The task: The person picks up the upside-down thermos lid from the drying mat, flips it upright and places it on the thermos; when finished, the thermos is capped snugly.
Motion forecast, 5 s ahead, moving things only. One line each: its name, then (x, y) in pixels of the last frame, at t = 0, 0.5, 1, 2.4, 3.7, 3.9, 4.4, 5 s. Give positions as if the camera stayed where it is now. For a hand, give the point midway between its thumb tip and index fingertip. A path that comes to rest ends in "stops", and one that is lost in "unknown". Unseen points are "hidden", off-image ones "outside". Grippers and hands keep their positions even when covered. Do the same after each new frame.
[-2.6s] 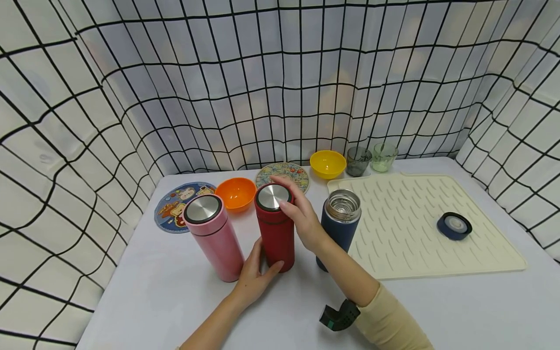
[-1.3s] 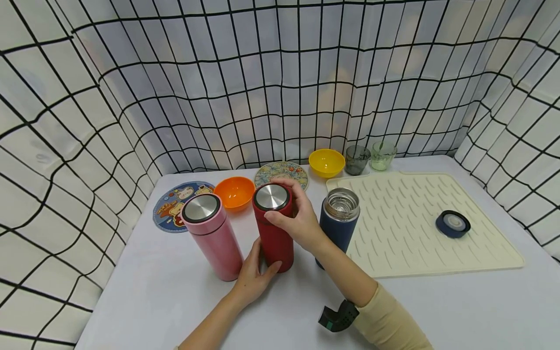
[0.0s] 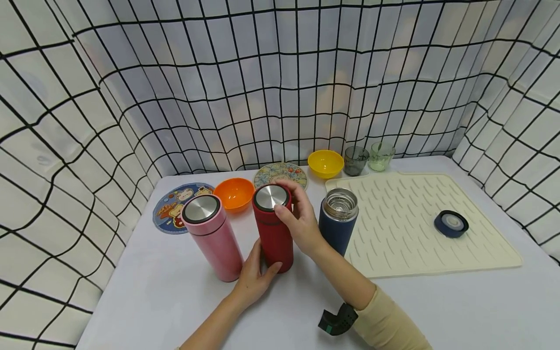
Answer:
navy blue thermos lid: (452, 224) (452, 224) (452, 224) (452, 224) (449, 224) (447, 224) (444, 218) (436, 207)
left hand: (265, 247) (262, 245) (256, 255) (313, 238) (317, 245) stops
right hand: (265, 191) (273, 196) (313, 244) (444, 209) (436, 222) (434, 222) (431, 215) (425, 201)

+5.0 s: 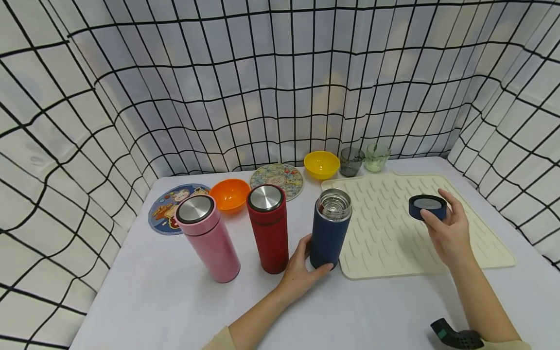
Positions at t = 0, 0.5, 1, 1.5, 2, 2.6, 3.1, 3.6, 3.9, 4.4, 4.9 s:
navy blue thermos lid: (428, 207) (404, 201) (375, 196) (357, 190) (339, 193) (332, 197) stops
right hand: (418, 202) (395, 196) (360, 191) (345, 186) (325, 190) (319, 193) (329, 191) (327, 195) (323, 197) (325, 189) (324, 188)

